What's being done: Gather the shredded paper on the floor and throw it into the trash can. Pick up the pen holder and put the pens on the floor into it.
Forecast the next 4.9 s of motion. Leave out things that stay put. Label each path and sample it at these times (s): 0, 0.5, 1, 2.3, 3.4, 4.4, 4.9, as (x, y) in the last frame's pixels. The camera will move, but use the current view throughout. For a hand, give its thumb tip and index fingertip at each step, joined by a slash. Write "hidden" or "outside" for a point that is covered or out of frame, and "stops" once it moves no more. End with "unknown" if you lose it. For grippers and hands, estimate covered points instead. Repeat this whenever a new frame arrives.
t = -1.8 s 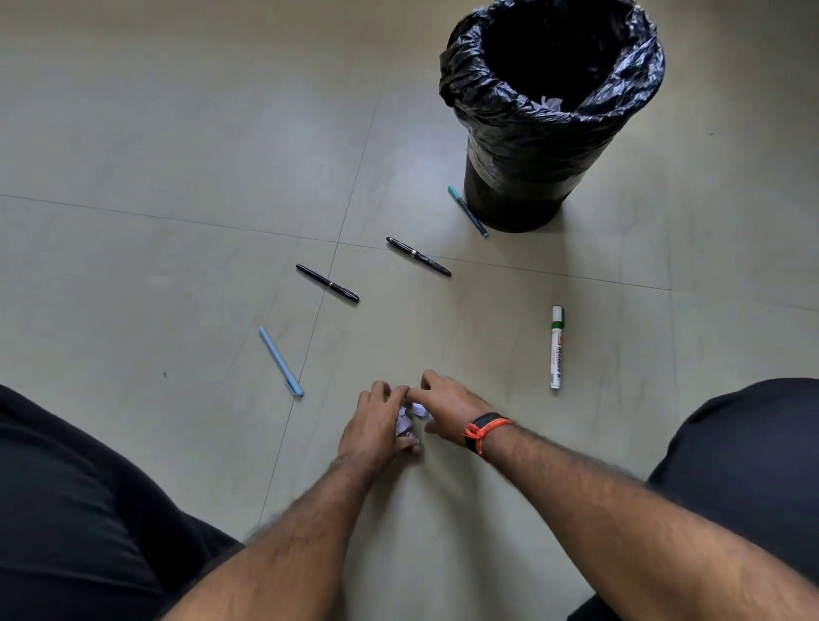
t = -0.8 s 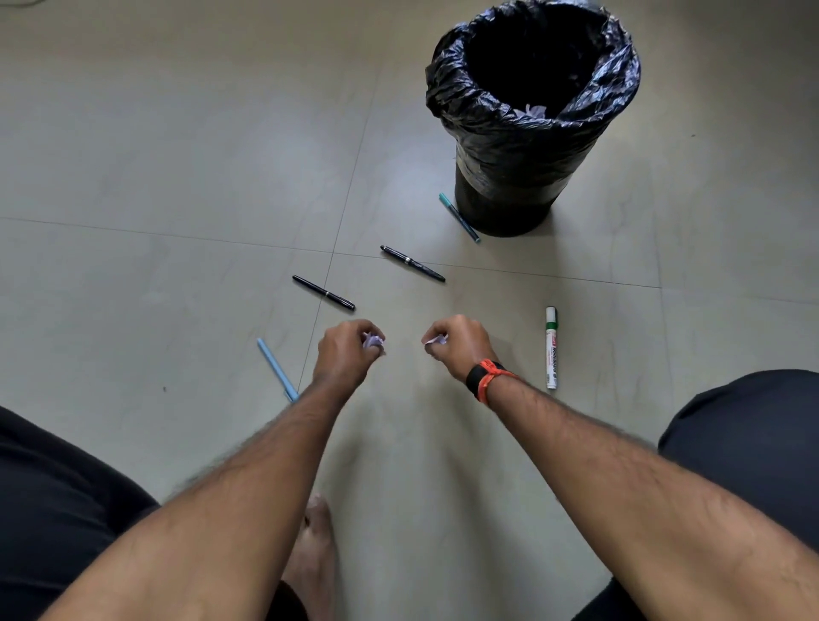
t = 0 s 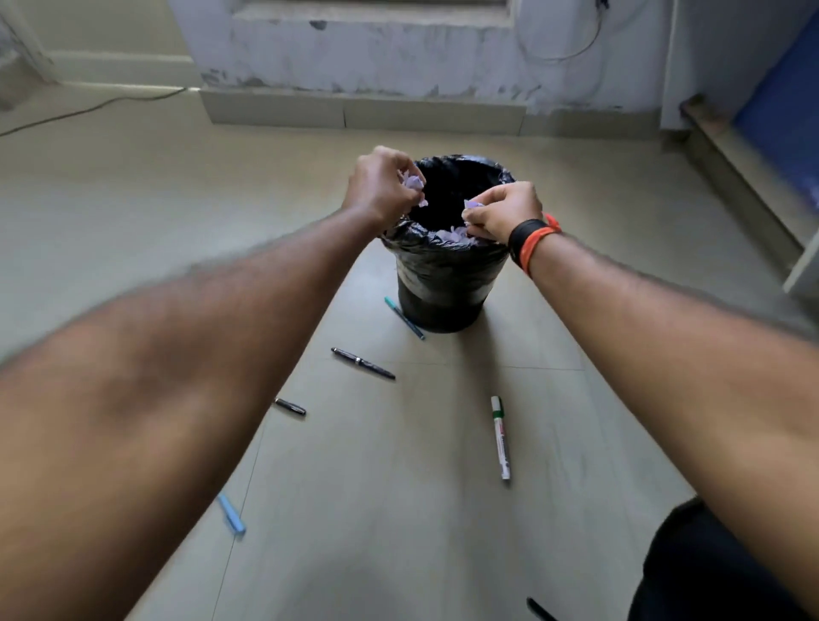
left hand: (415, 189)/(421, 188) (427, 215)/(421, 199) (393, 279)/(393, 278) unknown
right hand: (465, 224)/(469, 216) (461, 221)/(460, 214) (431, 262)/(429, 264) unknown

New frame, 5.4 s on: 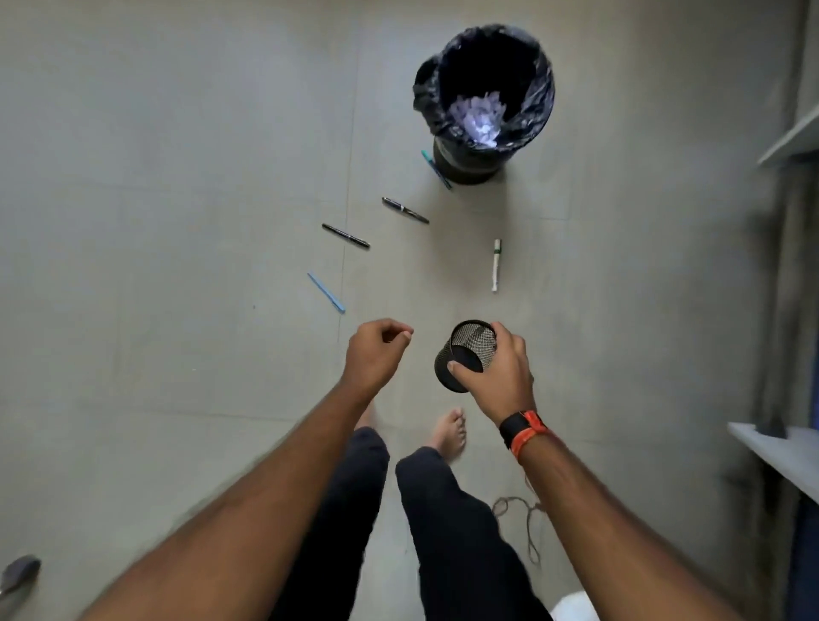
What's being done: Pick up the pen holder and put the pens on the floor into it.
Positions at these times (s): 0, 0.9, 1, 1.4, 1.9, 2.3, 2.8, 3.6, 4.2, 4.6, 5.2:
black mesh pen holder: (466, 355) (434, 257) (434, 255) (430, 261) stops
thick black pen with silver trim: (406, 210) (406, 210) (406, 210) (406, 210) (406, 210) (381, 210) (379, 223) (420, 236) (420, 244) (428, 252) (428, 252)
teal-capped pen: (436, 170) (436, 170) (436, 170) (436, 170) (436, 170) (434, 170) (441, 206) (452, 227) (438, 259) (432, 263) (432, 263)
left hand: (406, 334)/(413, 332) (399, 236)/(401, 240) (396, 239)/(398, 243) (400, 233)/(401, 236) (403, 216)/(408, 201) (384, 226)/(381, 224) (378, 235)/(378, 211) (424, 235)/(423, 214) (424, 248)/(425, 235) (423, 237)/(424, 227) (388, 239)/(391, 235)
right hand: (452, 363)/(494, 323) (424, 264)/(452, 237) (425, 263)/(452, 235) (419, 265)/(450, 241) (457, 215)/(452, 205) (441, 199)/(445, 192) (446, 218)/(458, 212) (447, 234)/(465, 200) (445, 250)/(441, 245) (445, 242)/(455, 237) (486, 258)/(496, 256)

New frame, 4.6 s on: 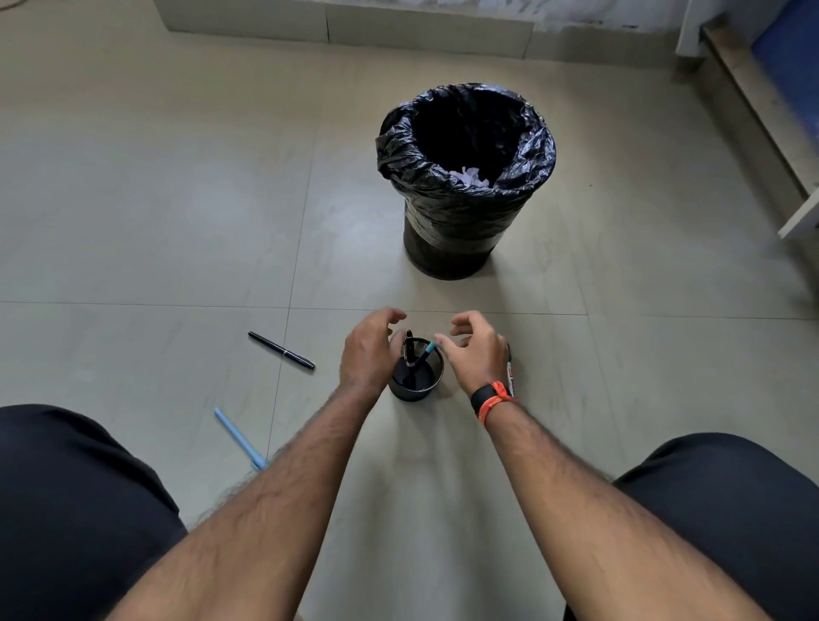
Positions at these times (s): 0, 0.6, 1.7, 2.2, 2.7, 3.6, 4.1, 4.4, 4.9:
black pen with metal band: (282, 351) (282, 351) (309, 356) (350, 344) (406, 355) stops
white marker with green cap: (509, 371) (505, 356) (448, 293) (447, 344) (434, 365) (433, 354) stops
light blue pen: (239, 438) (239, 438) (239, 438) (239, 438) (239, 438) (239, 438) (235, 442) (231, 449) (436, 433)
left hand: (401, 330)/(402, 316) (347, 341)/(351, 336) (318, 377)/(305, 372) (349, 330)/(334, 316) (410, 338)/(398, 325) (285, 384)/(281, 384) (267, 475)/(279, 459) (283, 455)/(298, 444) (437, 433)/(436, 430)
right hand: (437, 334)/(451, 327) (492, 368)/(506, 364) (439, 277)/(444, 265) (440, 328)/(446, 324) (432, 351)/(441, 347) (360, 323)/(365, 321) (311, 396)/(313, 396) (329, 394)/(331, 395) (467, 365)/(473, 388)

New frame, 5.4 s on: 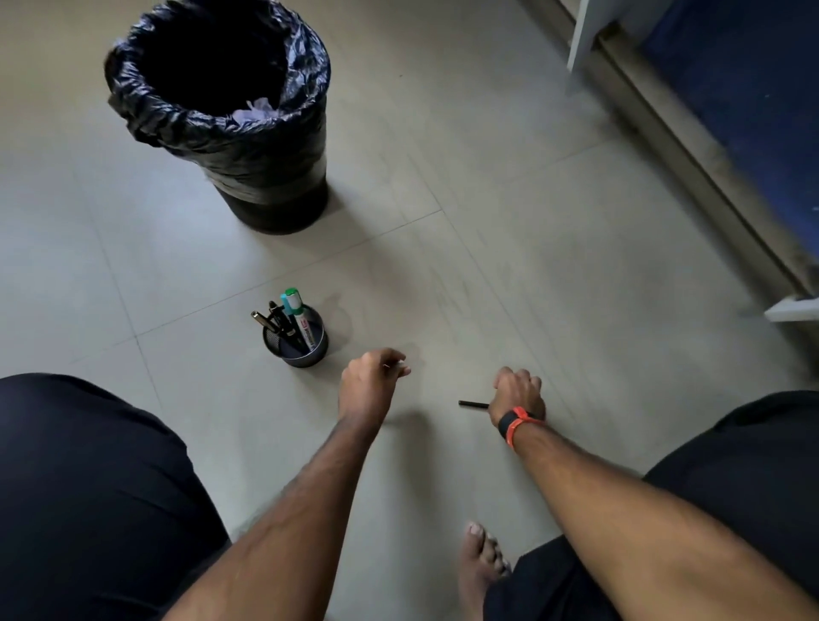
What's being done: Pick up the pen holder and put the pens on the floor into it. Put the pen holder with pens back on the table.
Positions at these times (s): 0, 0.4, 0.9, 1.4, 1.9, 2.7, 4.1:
black mesh pen holder: (297, 337) (297, 337) (297, 337) (297, 337) (294, 343) (276, 326) hidden
light blue pen: (395, 366) (394, 362) (276, 331) (266, 343) (263, 331) stops
thin all-black pen: (479, 405) (473, 388) (378, 292) (291, 331) (290, 320) stops
left hand: (399, 362)/(402, 360) (393, 357)/(394, 351) (272, 294)/(260, 288) (264, 322)/(252, 320) (240, 338)/(240, 340) (139, 259)/(161, 292) unknown
right hand: (509, 395)/(498, 382) (507, 393)/(503, 386) (386, 269)/(388, 281) (284, 315)/(293, 309) (285, 355)/(312, 317) (238, 344)/(298, 286) unknown

